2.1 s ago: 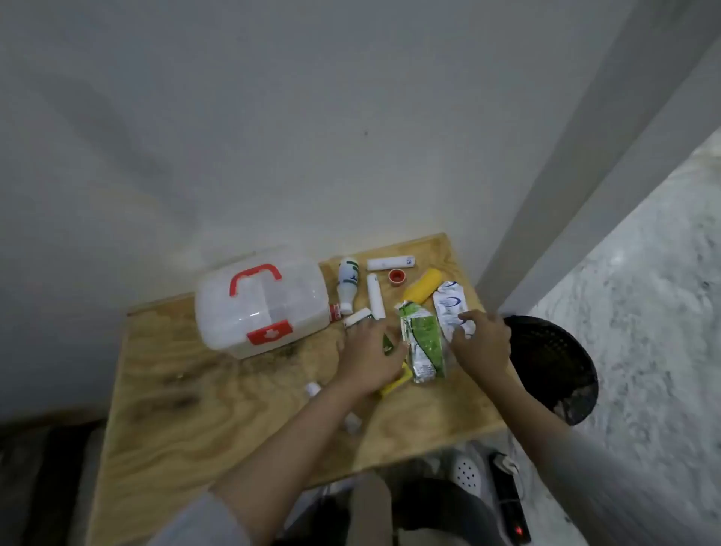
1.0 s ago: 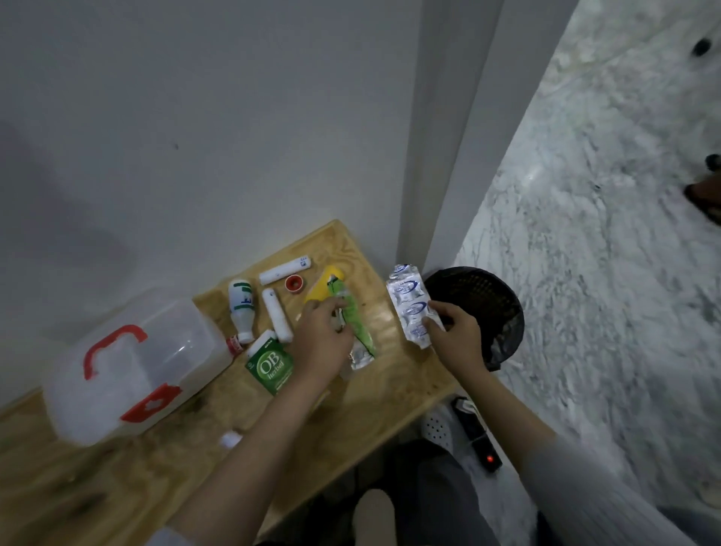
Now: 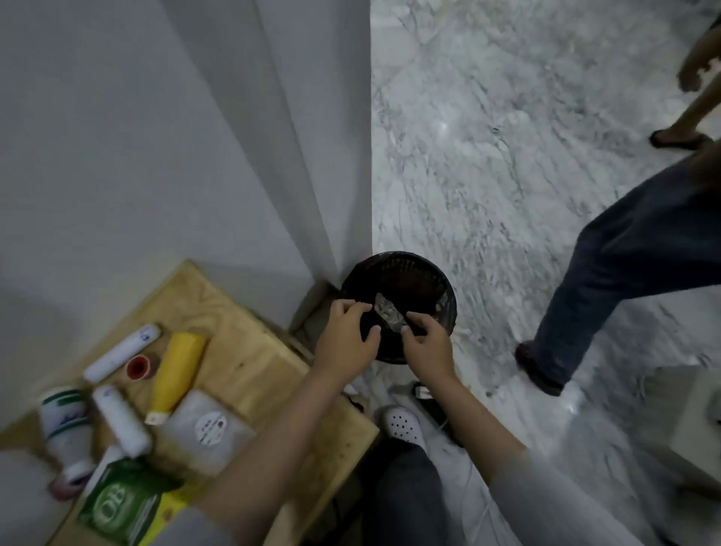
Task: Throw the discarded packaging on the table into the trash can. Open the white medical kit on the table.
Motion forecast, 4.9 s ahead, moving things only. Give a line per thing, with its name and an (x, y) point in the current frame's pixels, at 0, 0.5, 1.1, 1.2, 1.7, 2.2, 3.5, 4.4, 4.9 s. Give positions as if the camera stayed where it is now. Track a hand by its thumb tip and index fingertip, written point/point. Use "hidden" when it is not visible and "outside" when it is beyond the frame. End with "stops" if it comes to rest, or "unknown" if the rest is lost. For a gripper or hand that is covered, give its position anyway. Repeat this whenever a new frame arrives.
medical kit's clear lid with red handle: (25, 498) (25, 498) outside outside outside outside outside outside outside
green and yellow OB Herbal box: (133, 509) (133, 509) (133, 509) (133, 509) (133, 509) (133, 509) (133, 509) (146, 514) (70, 545)
left hand: (378, 322)/(370, 302) (65, 504)/(46, 473) outside outside outside outside outside outside outside
right hand: (404, 325)/(407, 313) (152, 409)/(137, 390) outside outside outside outside outside outside/(149, 537) outside

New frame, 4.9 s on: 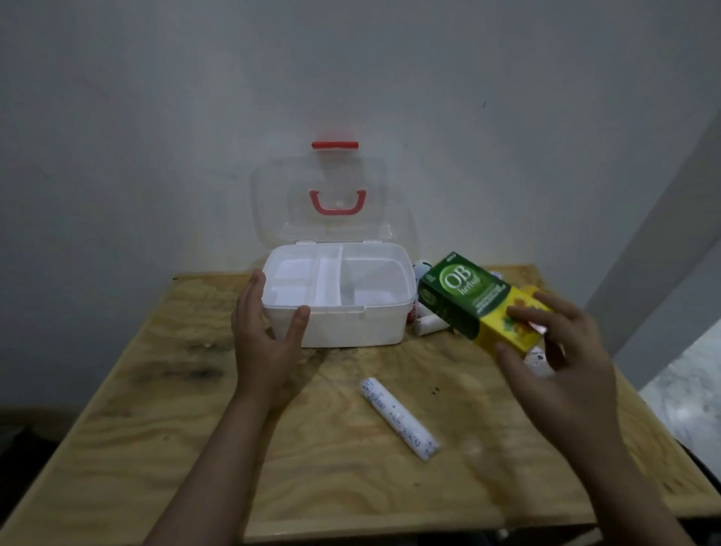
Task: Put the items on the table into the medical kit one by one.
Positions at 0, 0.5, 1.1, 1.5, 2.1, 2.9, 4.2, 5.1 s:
green and yellow OB Herbal box: (479, 304) (375, 277) (363, 278) (349, 289) stops
flat translucent container with round label: (539, 359) (539, 359) (539, 359) (539, 359) (539, 359) (540, 363) (352, 271) (359, 270)
yellow bottle with white cap: (521, 303) (521, 303) (521, 303) (521, 303) (521, 303) (521, 303) (521, 303) (621, 374)
right hand: (495, 344)/(507, 311) (391, 271)/(383, 249) (379, 278)/(368, 263) (354, 298)/(348, 282) (399, 268)/(394, 246) (531, 392)/(544, 374) (359, 288)/(359, 264) (587, 410)/(581, 392)

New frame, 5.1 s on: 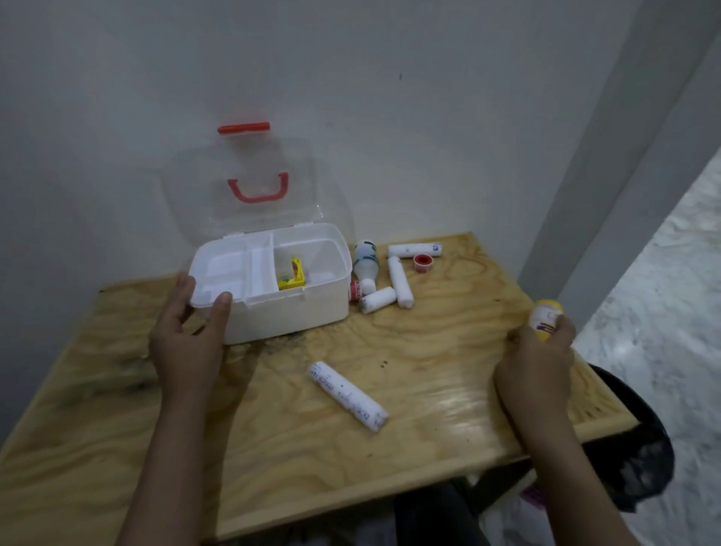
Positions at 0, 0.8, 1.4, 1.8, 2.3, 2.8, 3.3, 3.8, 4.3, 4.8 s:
yellow bottle with white cap: (544, 322) (343, 243) (295, 273) stops
white bottle with green label: (365, 265) (365, 265) (365, 265) (365, 265) (359, 254) (375, 248) (345, 220) (329, 263) stops
white gauze roll with blue logo: (415, 250) (415, 250) (415, 250) (415, 250) (415, 250) (415, 250) (415, 250) (415, 250) (399, 244) (413, 241)
left hand: (224, 299)/(190, 277) (224, 297)/(187, 275) (224, 296)/(188, 272) (224, 297)/(188, 273) (223, 298)/(188, 273) (223, 297)/(188, 273) (225, 298)/(189, 274) (231, 287)/(188, 256) (255, 276)/(205, 245) (257, 279)/(208, 248)
right hand: (521, 359)/(515, 344) (353, 252)/(353, 228) (298, 278)/(279, 245) (384, 237)/(374, 225) (361, 266)/(361, 260) (396, 228)/(396, 224) (368, 190)/(365, 179) (325, 253)/(328, 248) (409, 257)/(410, 252) (439, 255)/(430, 247)

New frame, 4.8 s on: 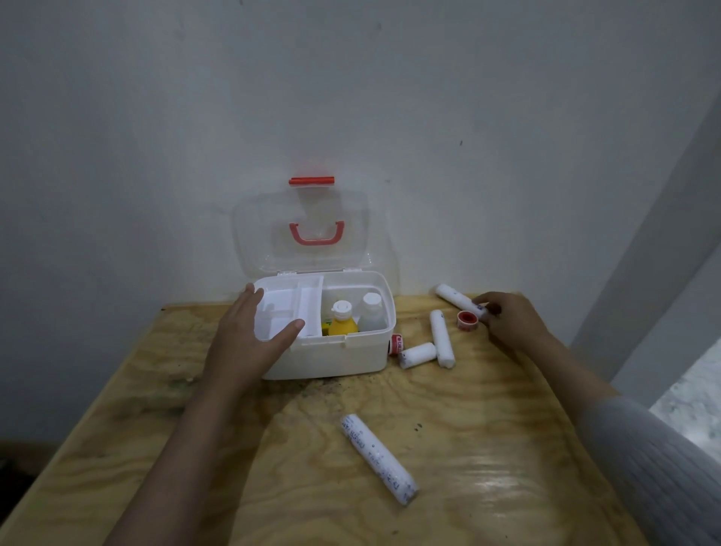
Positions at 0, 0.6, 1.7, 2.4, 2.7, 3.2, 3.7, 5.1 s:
white gauze roll with blue logo: (460, 299) (486, 320) (450, 337) (438, 330) (448, 331) (384, 265) (376, 277) (370, 284)
plain white gauze roll: (442, 338) (442, 338) (442, 338) (425, 344) (430, 344) (364, 283) (351, 293) hidden
right hand: (485, 314)/(475, 305) (506, 329)/(498, 324) (443, 350)/(449, 339) (434, 356)/(439, 340) (450, 350)/(455, 341) (406, 274)/(398, 267) (377, 288)/(359, 278) (420, 365)/(413, 357)

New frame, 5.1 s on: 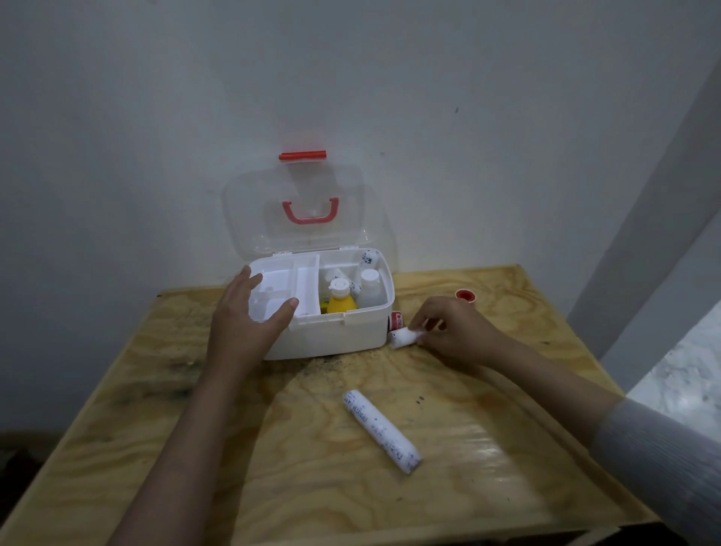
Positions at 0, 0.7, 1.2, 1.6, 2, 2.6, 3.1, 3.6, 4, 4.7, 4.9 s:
short white gauze roll: (407, 335) (322, 279) (265, 308) stops
red and white tape roll: (395, 322) (395, 322) (395, 322) (395, 322) (426, 377) (462, 324) (462, 326) (460, 330) (434, 300) (261, 276) (259, 282)
red and white tape roll: (464, 296) (464, 296) (464, 296) (464, 296) (464, 296) (464, 296) (467, 308) (465, 311) (442, 282) (355, 277) (332, 275)
left hand: (294, 298)/(261, 270) (275, 305)/(232, 264) (263, 314)/(239, 282) (264, 314)/(240, 284) (262, 313)/(240, 284) (261, 313)/(240, 284) (263, 314)/(242, 284) (262, 313)/(239, 282) (261, 312)/(239, 282) (284, 309)/(238, 270) (286, 310)/(242, 270)
right hand: (420, 340)/(413, 332) (340, 280)/(333, 267) (289, 288)/(278, 282) (398, 345)/(403, 338) (415, 365)/(421, 370) (459, 302)/(467, 303) (460, 323)/(458, 318) (459, 344)/(460, 333) (432, 315)/(435, 304) (255, 283)/(266, 279) (251, 286)/(263, 281)

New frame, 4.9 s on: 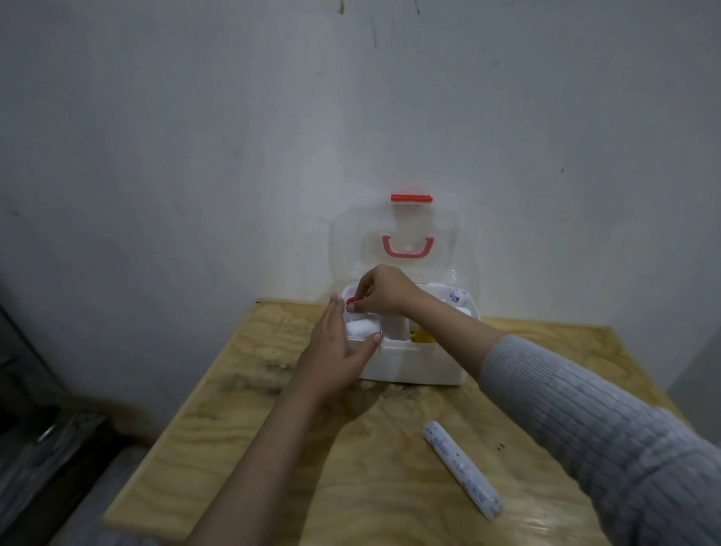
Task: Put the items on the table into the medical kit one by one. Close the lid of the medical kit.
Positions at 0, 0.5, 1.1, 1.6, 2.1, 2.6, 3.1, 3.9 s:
medical kit's clear lid with red handle: (398, 244) (398, 244) (398, 244) (398, 244) (398, 244) (395, 245) (406, 302) (403, 311)
long printed gauze roll: (463, 468) (463, 468) (458, 398) (393, 325) (396, 313) stops
red and white tape roll: (423, 307) (372, 296) stops
left hand: (380, 333)/(343, 290) (379, 332)/(343, 293) (378, 330)/(341, 294) (378, 330)/(341, 293) (379, 331)/(344, 294) (381, 332)/(344, 294) (392, 334)/(346, 273) (375, 323)/(372, 297)
right hand: (347, 306)/(356, 303) (446, 433)/(448, 427) (465, 416)/(468, 403) (396, 299)/(397, 297) (393, 282)/(402, 264) (428, 230)/(455, 200) (428, 321)/(443, 296) (425, 330)/(424, 299)

